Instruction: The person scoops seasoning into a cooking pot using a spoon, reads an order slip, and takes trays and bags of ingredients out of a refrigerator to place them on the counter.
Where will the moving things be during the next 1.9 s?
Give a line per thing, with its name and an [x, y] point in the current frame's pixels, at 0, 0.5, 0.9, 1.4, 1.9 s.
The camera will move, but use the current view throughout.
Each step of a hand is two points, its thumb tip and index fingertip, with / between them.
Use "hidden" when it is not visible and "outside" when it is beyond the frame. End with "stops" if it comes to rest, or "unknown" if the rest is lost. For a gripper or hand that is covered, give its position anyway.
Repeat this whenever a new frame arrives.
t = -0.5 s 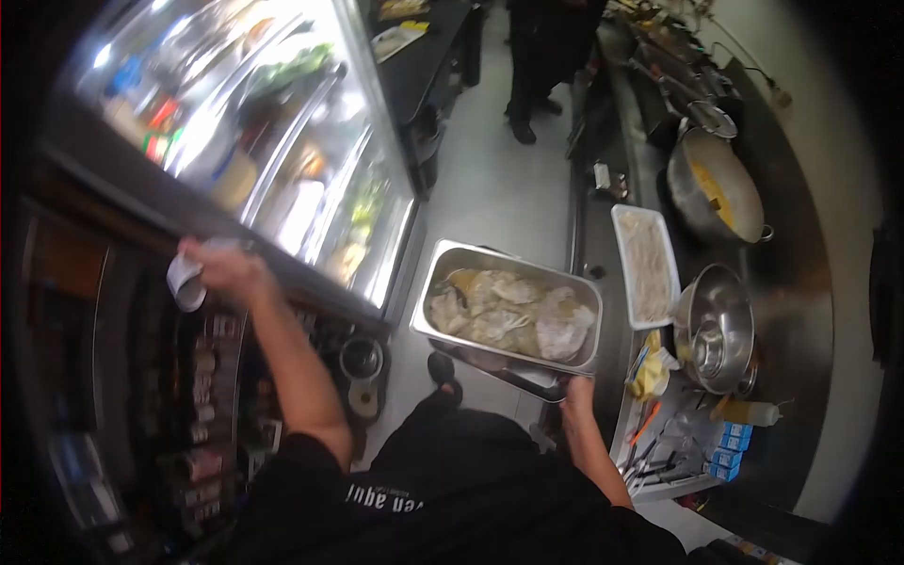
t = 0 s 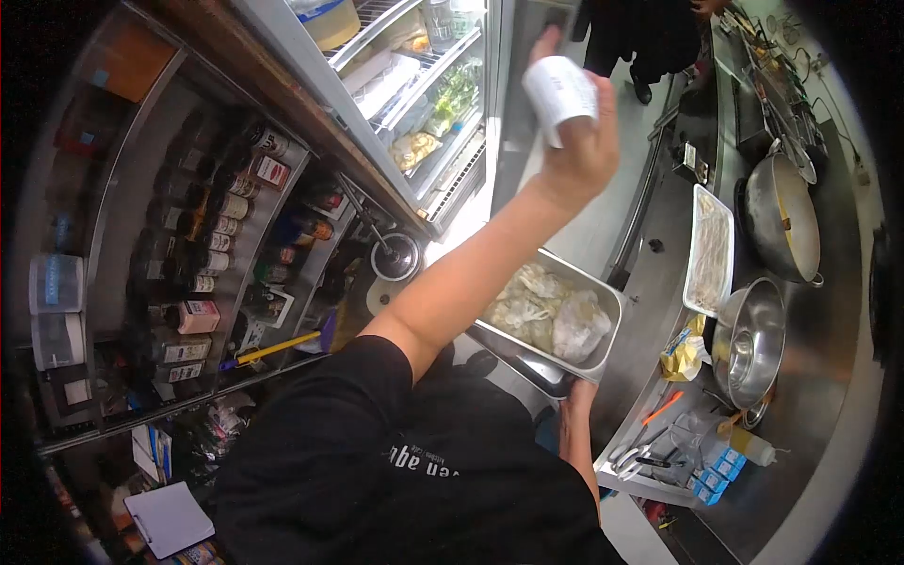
steel tray of chicken: [548, 311] [491, 218] [471, 179] [439, 168] [461, 141]
white paper order slip: [559, 96] [474, 215] [428, 223] [416, 206] [423, 225]
glass refrigerator door: [525, 85] [588, 138] [588, 138] [588, 138] [591, 98]
left hand: [607, 90]/[585, 66] [501, 221]/[501, 208] [449, 226]/[441, 201] [435, 213]/[434, 193] [442, 236]/[453, 224]
right hand: [590, 356]/[590, 346] [524, 277]/[524, 275] [497, 227]/[498, 226] [438, 197]/[451, 198] [705, 106]/[699, 116]

